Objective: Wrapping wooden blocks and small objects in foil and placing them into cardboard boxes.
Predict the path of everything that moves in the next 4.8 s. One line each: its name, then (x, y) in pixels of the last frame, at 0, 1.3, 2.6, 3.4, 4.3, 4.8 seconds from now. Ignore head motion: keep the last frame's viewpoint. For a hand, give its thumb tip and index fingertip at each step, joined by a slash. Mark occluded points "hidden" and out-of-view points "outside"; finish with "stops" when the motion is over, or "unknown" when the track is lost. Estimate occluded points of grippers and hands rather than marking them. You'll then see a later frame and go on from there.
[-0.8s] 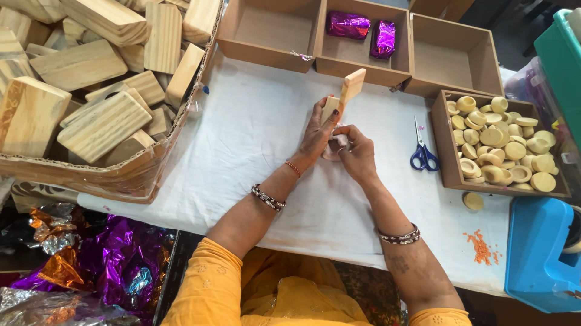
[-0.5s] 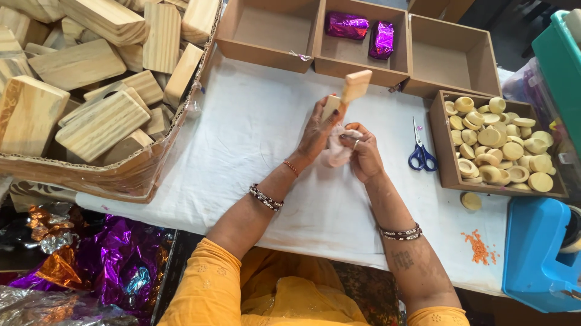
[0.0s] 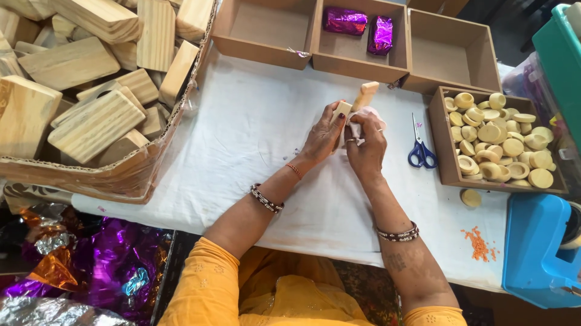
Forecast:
joined wooden block piece: (351, 107) (358, 108) (353, 109) (336, 97) (353, 109) (363, 110)
pale pink wiping cloth: (365, 120) (357, 141) (365, 122) (339, 133) (365, 122) (362, 141)
left hand: (343, 115)/(343, 101) (346, 119)/(345, 101) (340, 112)/(344, 102) (325, 101)/(332, 94) (342, 111)/(347, 102) (352, 117)/(352, 100)
right hand: (349, 129)/(354, 120) (366, 125)/(357, 117) (352, 130)/(355, 122) (340, 144)/(340, 134) (352, 132)/(357, 123) (367, 128)/(362, 121)

